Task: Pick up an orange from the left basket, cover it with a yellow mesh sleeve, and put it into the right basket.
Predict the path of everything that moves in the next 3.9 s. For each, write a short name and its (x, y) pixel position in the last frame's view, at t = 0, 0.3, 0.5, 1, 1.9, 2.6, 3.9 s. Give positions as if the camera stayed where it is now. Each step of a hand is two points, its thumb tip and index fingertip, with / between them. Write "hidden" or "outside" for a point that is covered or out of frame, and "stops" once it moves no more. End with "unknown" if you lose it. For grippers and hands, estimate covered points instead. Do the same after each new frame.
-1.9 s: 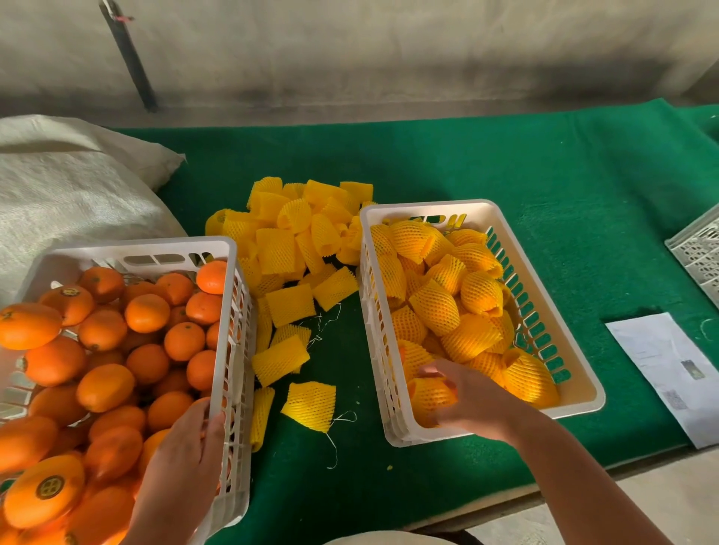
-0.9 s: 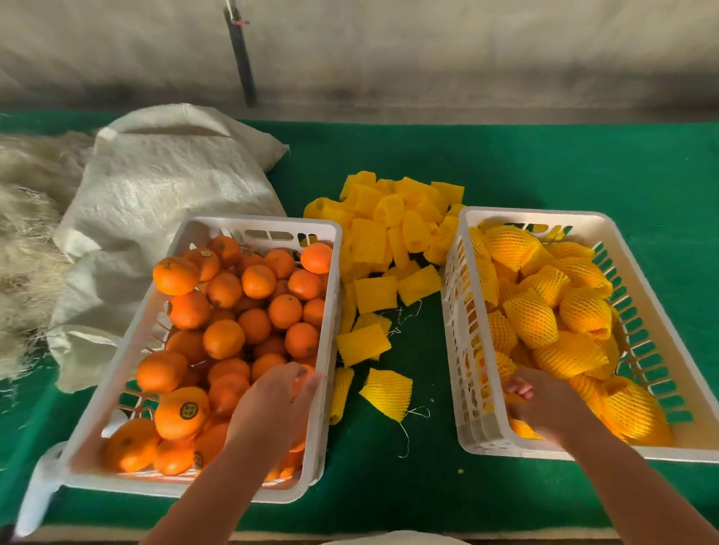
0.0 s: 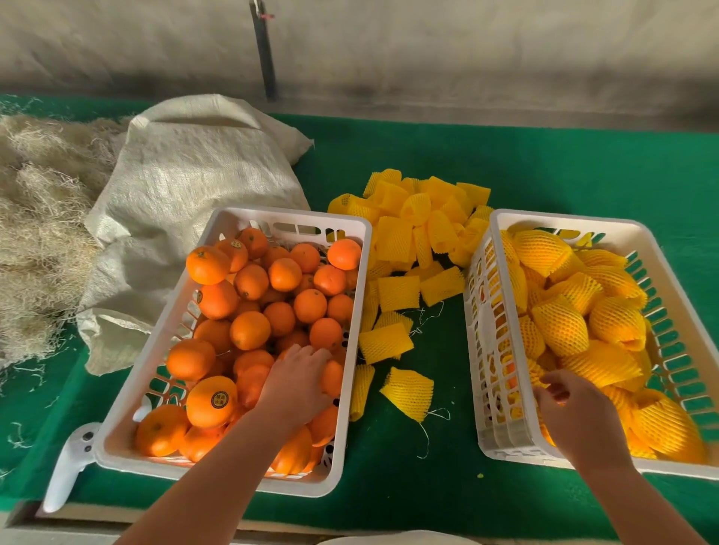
orange: (328, 376) (316, 350) (315, 335) (381, 348) (399, 380) (421, 396) (413, 385)
yellow mesh sleeve: (408, 393) (408, 393) (408, 393) (408, 393) hidden (449, 360) (454, 379)
left hand: (332, 389)/(332, 353) (337, 364)/(311, 331) (323, 330)/(300, 320) (402, 359)/(372, 321) (425, 408)/(407, 358) (440, 400)/(430, 357) (406, 371)/(388, 345)
right hand: (537, 390)/(538, 381) (535, 388)/(536, 381) (542, 384)/(544, 374) (453, 359)/(451, 348) (397, 393)/(401, 372) (476, 345)/(470, 346) (480, 390)/(476, 351)

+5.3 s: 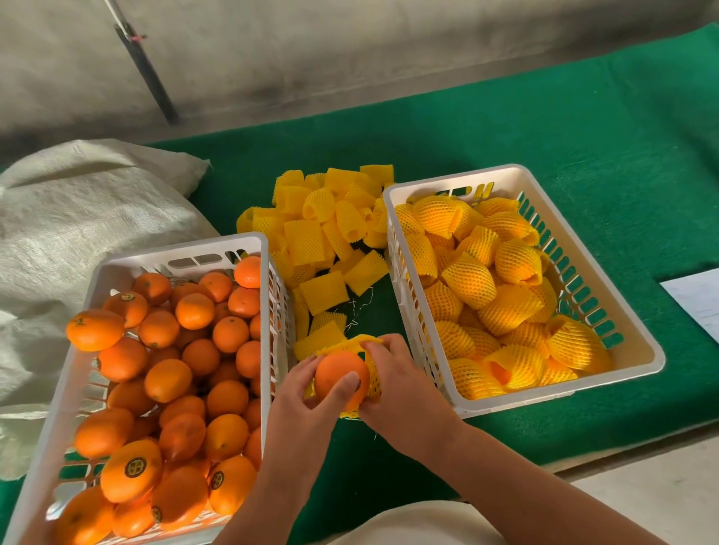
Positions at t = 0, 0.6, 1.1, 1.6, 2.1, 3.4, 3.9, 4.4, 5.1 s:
orange: (342, 379) (335, 374) (324, 373) (312, 365) (342, 358) (451, 311) (476, 315) stops
yellow mesh sleeve: (362, 357) (342, 347) (330, 351) (320, 359) (344, 354) (451, 311) (476, 315) stops
left hand: (360, 374)/(329, 350) (362, 382)/(316, 345) (354, 378)/(306, 349) (329, 381)/(281, 346) (354, 385)/(309, 344) (325, 371)/(325, 358) (321, 413)/(318, 398) (301, 395)/(305, 378) (192, 387)/(167, 360)
right hand: (343, 398)/(358, 341) (334, 404)/(343, 347) (328, 402)/(331, 352) (318, 397)/(359, 306) (321, 366)/(369, 303) (446, 302)/(462, 275) (461, 329)/(478, 283) (408, 351)/(420, 325) (423, 366)/(422, 337)

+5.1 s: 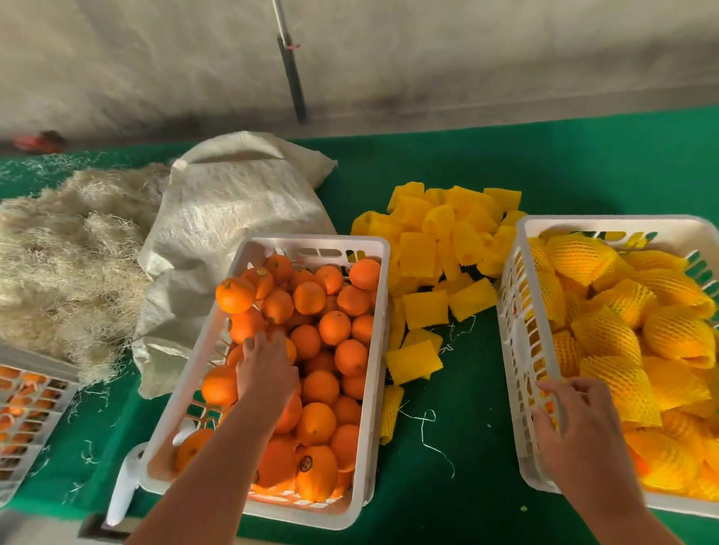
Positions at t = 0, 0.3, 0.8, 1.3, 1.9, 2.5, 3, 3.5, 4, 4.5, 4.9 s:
orange: (280, 351) (278, 349) (347, 327) (407, 347) (410, 347) (414, 356) (474, 428) (493, 487) (446, 423) (435, 378) (472, 397)
yellow mesh sleeve: (426, 309) (426, 309) (426, 309) (426, 309) (418, 309) (461, 333) (476, 356) (494, 388) (485, 399) (474, 411) (486, 410)
left hand: (297, 368)/(282, 337) (290, 362)/(279, 335) (351, 323)/(339, 312) (433, 362)/(403, 320) (440, 372)/(412, 326) (444, 377)/(418, 332) (479, 430)/(474, 372) (495, 478)/(504, 414) (455, 413)/(420, 392) (420, 359)/(417, 361) (473, 385)/(439, 357)
right hand: (536, 422)/(542, 389) (536, 421)/(542, 389) (516, 412)/(525, 384) (441, 350)/(438, 334) (430, 326)/(422, 318) (466, 318)/(482, 294) (507, 349)/(500, 342) (473, 420)/(469, 375) (510, 415)/(497, 378) (485, 428)/(470, 405) (465, 424)/(480, 381)

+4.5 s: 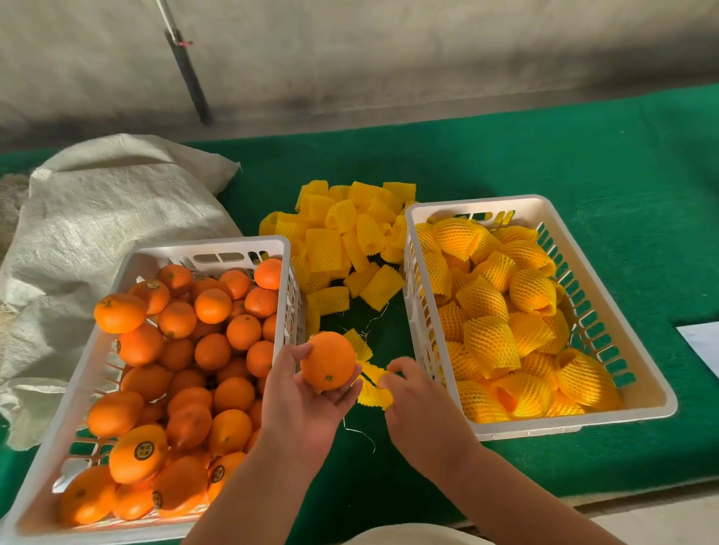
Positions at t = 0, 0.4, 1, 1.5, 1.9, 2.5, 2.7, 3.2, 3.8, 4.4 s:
orange: (328, 361) (351, 370) (361, 374) (342, 361) (332, 362) (336, 357) (351, 354) (402, 340) (466, 267) (466, 267)
yellow mesh sleeve: (375, 385) (381, 381) (374, 345) (356, 342) (347, 344) (346, 353) (355, 349) (404, 339) (466, 267) (466, 267)
left hand: (313, 346)/(316, 348) (354, 359)/(328, 340) (382, 390)/(344, 349) (370, 365)/(319, 335) (356, 365)/(309, 340) (331, 391)/(306, 343) (360, 396)/(321, 343) (388, 382)/(371, 344) (310, 413)/(287, 356) (308, 391)/(295, 357)
right hand: (383, 399)/(370, 380) (363, 398)/(376, 357) (355, 403)/(374, 349) (347, 404)/(357, 355) (343, 402)/(346, 353) (344, 374)/(397, 295) (321, 372)/(383, 295) (379, 345)/(431, 291) (457, 273)/(481, 239) (415, 294)/(433, 271)

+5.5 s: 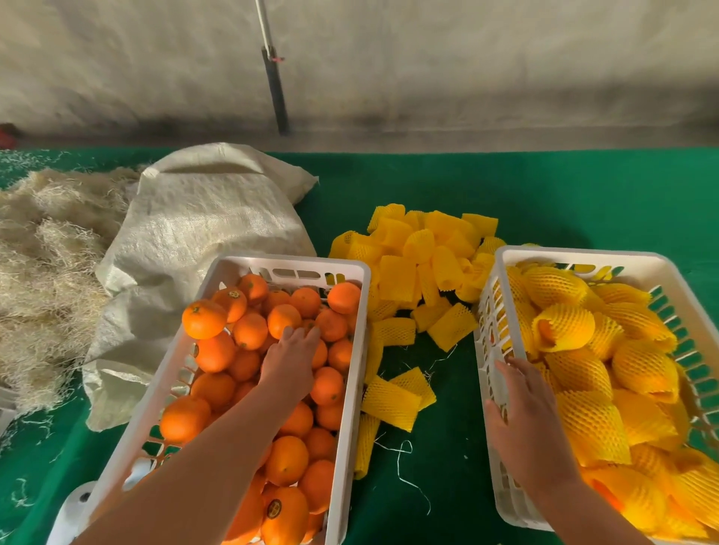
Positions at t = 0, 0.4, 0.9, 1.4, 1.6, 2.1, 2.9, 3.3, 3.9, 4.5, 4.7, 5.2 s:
orange: (311, 352) (333, 333) (392, 358) (397, 358) (396, 358) (412, 390) (429, 532) (388, 500) (397, 495) (472, 472) (536, 487) (582, 475)
yellow mesh sleeve: (446, 267) (446, 267) (446, 267) (446, 267) (444, 265) (434, 357) (430, 446) (426, 483) (416, 453) (472, 444) (523, 460) (546, 448)
left hand: (304, 365)/(318, 326) (351, 349)/(322, 315) (413, 382)/(394, 327) (415, 388)/(401, 334) (415, 389)/(401, 334) (433, 422)/(420, 358) (436, 513)/(436, 482) (413, 505)/(387, 469) (428, 519)/(377, 444) (507, 505)/(436, 429) (545, 520)/(487, 441) (596, 539)/(535, 458)
right hand: (489, 408)/(500, 369) (485, 406)/(497, 368) (445, 356)/(451, 329) (446, 305)/(447, 301) (441, 299)/(441, 272) (450, 351)/(445, 349) (413, 518)/(420, 451) (398, 520)/(413, 463) outside/(413, 483) outside/(554, 440) outside/(563, 401) (546, 500)/(604, 399)

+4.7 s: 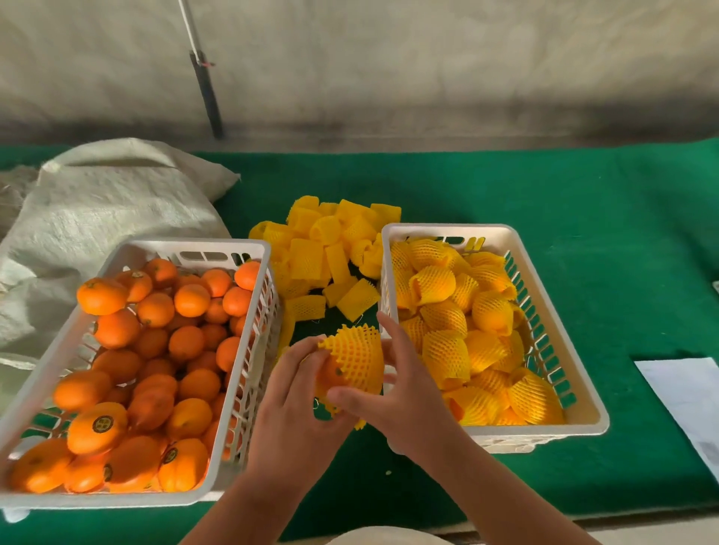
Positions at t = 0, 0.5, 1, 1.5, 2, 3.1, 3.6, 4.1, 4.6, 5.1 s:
orange: (345, 369) (381, 359) (394, 374) (446, 383) (519, 360) hidden hidden hidden hidden hidden
yellow mesh sleeve: (355, 364) (381, 356) (393, 374) (445, 383) (518, 360) hidden hidden hidden hidden hidden
orange: (187, 343) (187, 343) (187, 343) (187, 343) (187, 343) (187, 343) (181, 337) (220, 321) (258, 311) hidden
left hand: (358, 396)/(321, 348) (388, 400)/(354, 355) (380, 358)/(389, 361) (423, 376)/(423, 368) (342, 408)/(349, 403) (187, 350)/(178, 331) (187, 352)/(194, 322) (197, 317)/(225, 314) (269, 312)/(251, 293) unknown
right hand: (330, 397)/(374, 310) (355, 379)/(404, 308) (378, 406)/(405, 319) (453, 363)/(456, 336) (507, 362)/(538, 328) (415, 384)/(415, 370) (418, 383)/(416, 369) (410, 341)/(414, 321) (318, 292)/(317, 281) (290, 262)/(294, 236)

